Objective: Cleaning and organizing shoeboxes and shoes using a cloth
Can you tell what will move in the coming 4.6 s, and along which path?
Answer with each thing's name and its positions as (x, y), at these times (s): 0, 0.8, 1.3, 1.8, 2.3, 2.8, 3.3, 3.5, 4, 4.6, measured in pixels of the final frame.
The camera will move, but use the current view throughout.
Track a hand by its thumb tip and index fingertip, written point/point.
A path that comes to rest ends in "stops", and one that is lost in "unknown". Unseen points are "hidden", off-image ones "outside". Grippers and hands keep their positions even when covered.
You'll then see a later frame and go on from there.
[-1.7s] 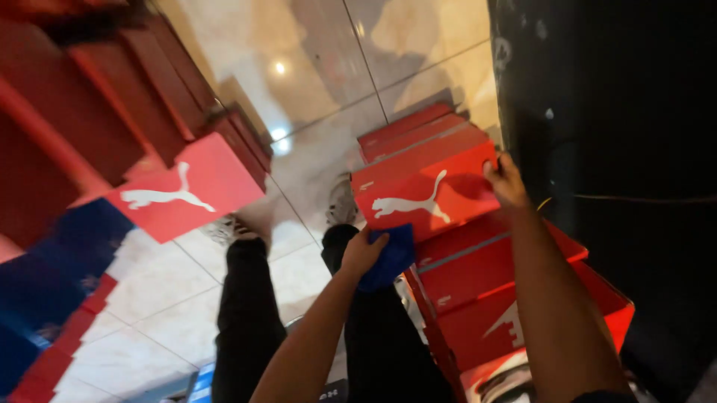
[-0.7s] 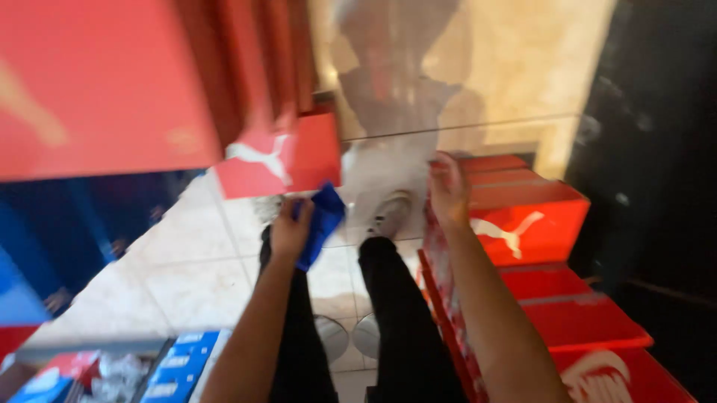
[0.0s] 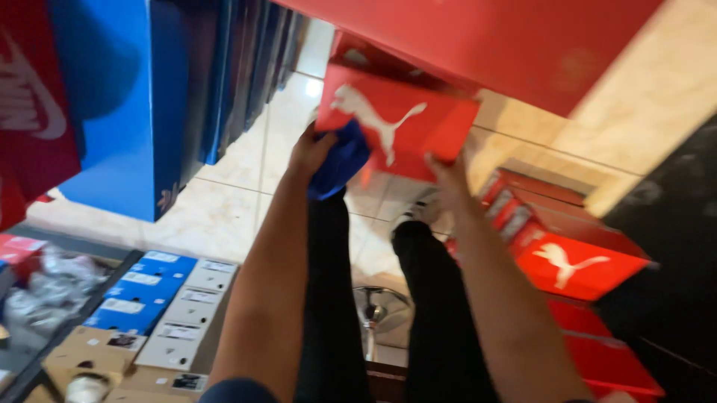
blue cloth: (341, 159) (277, 323) (242, 123) outside outside outside outside outside outside outside
red Puma shoebox: (394, 123) hidden hidden hidden outside hidden hidden hidden hidden hidden
right hand: (422, 155)/(447, 137) outside (515, 200)/(572, 161) (660, 36)/outside (250, 139)/outside outside outside outside (252, 105)/outside outside

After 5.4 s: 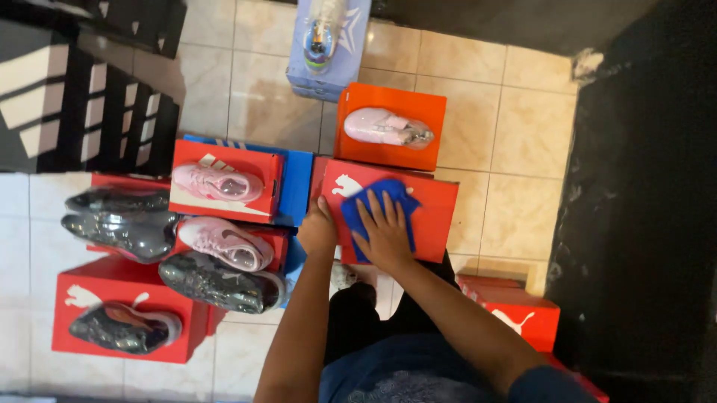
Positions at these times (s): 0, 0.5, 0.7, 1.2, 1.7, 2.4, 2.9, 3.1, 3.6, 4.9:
blue cloth: (379, 213) (431, 211) (427, 240) (434, 266) (343, 196) (298, 195) (306, 187) (337, 230) (304, 257) (369, 188)
red Puma shoebox: (388, 210) (373, 205) (372, 203) (378, 202) (368, 204) (364, 201) (342, 233) (330, 223) (321, 227) (354, 191)
left hand: (321, 201)/(315, 202) (320, 197)/(309, 199) (318, 196)/(310, 199) (321, 191)/(306, 186) (363, 222)/(353, 194) (322, 206)/(304, 190) (334, 199)/(323, 177) (364, 247)/(356, 226) (314, 253)/(300, 256) (333, 190)/(323, 176)
right hand: (353, 233)/(358, 201) (421, 199)/(439, 192) (418, 223)/(430, 219) (421, 262)/(444, 243) (371, 223)/(393, 179) (368, 224)/(387, 179) (372, 251)/(372, 192) (373, 229)/(365, 202) (357, 230)/(350, 196) (364, 207)/(369, 171)

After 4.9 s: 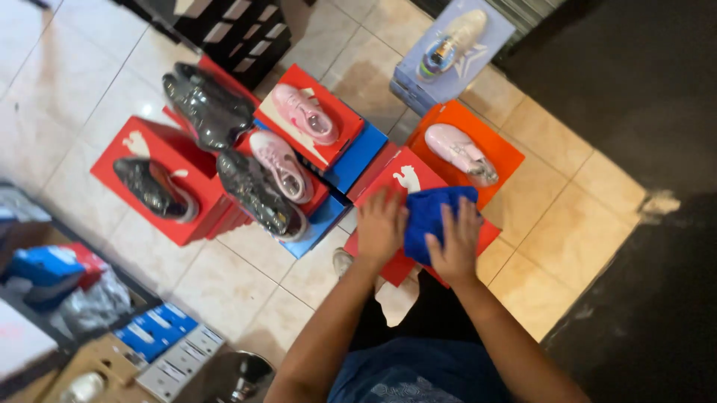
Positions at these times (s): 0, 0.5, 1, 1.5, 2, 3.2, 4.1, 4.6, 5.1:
blue cloth: (437, 218) (431, 180) (480, 240) (502, 289) (536, 261) (490, 154) (450, 133) (407, 194) hidden
red Puma shoebox: (423, 216) (431, 208) (437, 206) (452, 217) (461, 210) (453, 190) (454, 176) (458, 201) (455, 230)
left hand: (406, 208)/(400, 193) (374, 189)/(364, 185) (381, 176)/(373, 174) (401, 185)/(389, 183) (444, 126)/(422, 124) (422, 84)/(418, 96) (425, 84)/(429, 87) (418, 101)/(426, 102) (400, 202)/(396, 180)
right hand: (425, 234)/(443, 204) (414, 175)/(434, 155) (470, 228)/(511, 228) (515, 269)/(503, 275) (562, 271)/(557, 261) (444, 174)/(461, 156) (409, 153)/(420, 131) (419, 226)/(412, 200) unknown

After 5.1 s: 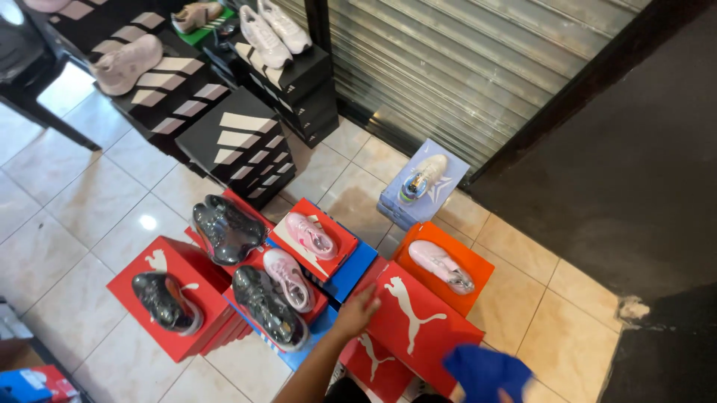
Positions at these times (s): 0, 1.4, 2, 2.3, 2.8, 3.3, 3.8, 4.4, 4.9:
blue cloth: hidden outside outside outside outside outside (425, 364) (408, 350) (415, 392)
red Puma shoebox: (420, 325) outside outside outside outside outside stops
red Puma shoebox: (375, 367) (375, 367) (375, 367) (375, 367) (375, 367) (375, 367) (375, 367) (388, 315) (394, 337)
left hand: (377, 301)/(374, 285) outside/(392, 381) outside outside outside outside (350, 341)/(346, 334) (364, 311)/(351, 299) (364, 343)/(360, 326)

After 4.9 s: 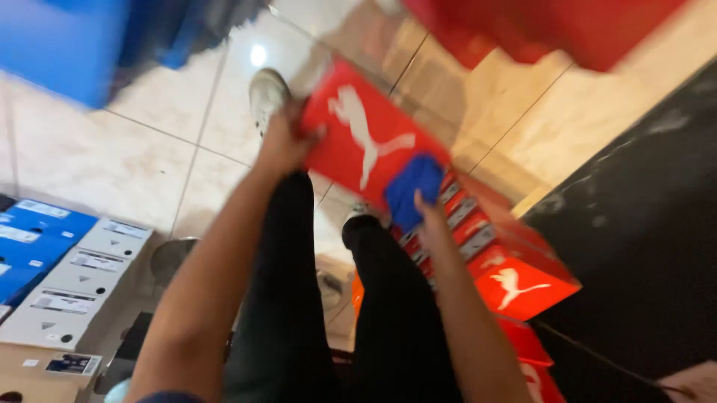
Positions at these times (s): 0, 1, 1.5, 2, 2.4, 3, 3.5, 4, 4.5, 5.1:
blue cloth: (412, 190) outside (556, 331) (351, 183) (320, 32) (331, 39) (330, 43) (578, 163) (700, 115) outside
red Puma shoebox: (370, 137) (485, 212) (385, 144) (391, 159) (415, 171) (408, 196) (398, 204) (396, 193) (474, 97) (476, 110)
right hand: (412, 194)/(420, 188) outside/(644, 399) (560, 350)/(536, 290) (333, 323)/(291, 253) (267, 145)/outside (288, 82)/outside (276, 78)/outside (475, 209)/(546, 57) (493, 170)/(575, 32) (708, 42)/outside

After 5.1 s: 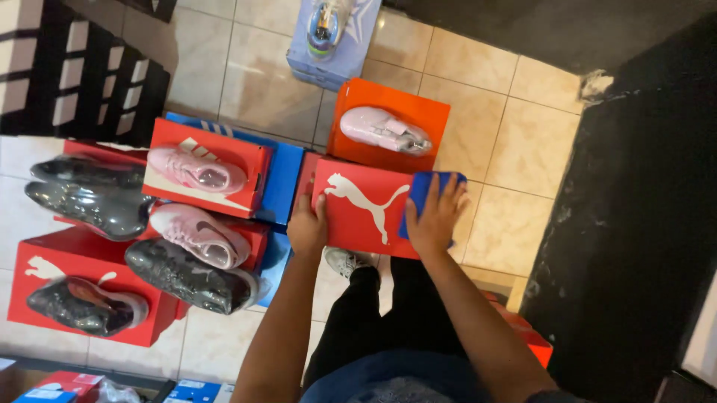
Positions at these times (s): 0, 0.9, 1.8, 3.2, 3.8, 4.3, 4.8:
blue cloth: (432, 204) (436, 293) (249, 286) (273, 248) (299, 269) (293, 267) (255, 233)
red Puma shoebox: (379, 209) (388, 210) (341, 272) (330, 251) (322, 243) (313, 230) (320, 228)
left hand: (323, 195)/(315, 197) (327, 194)/(316, 194) (286, 292)/(260, 265) (312, 246)/(285, 228) (300, 270)/(289, 261) (293, 267)/(291, 257) (270, 225)/(243, 221)
right hand: (402, 202)/(428, 176) (435, 283)/(448, 267) (359, 292)/(381, 235) (351, 278)/(369, 220) (346, 247)/(346, 218) (345, 233)/(345, 208) (346, 235)/(347, 210)

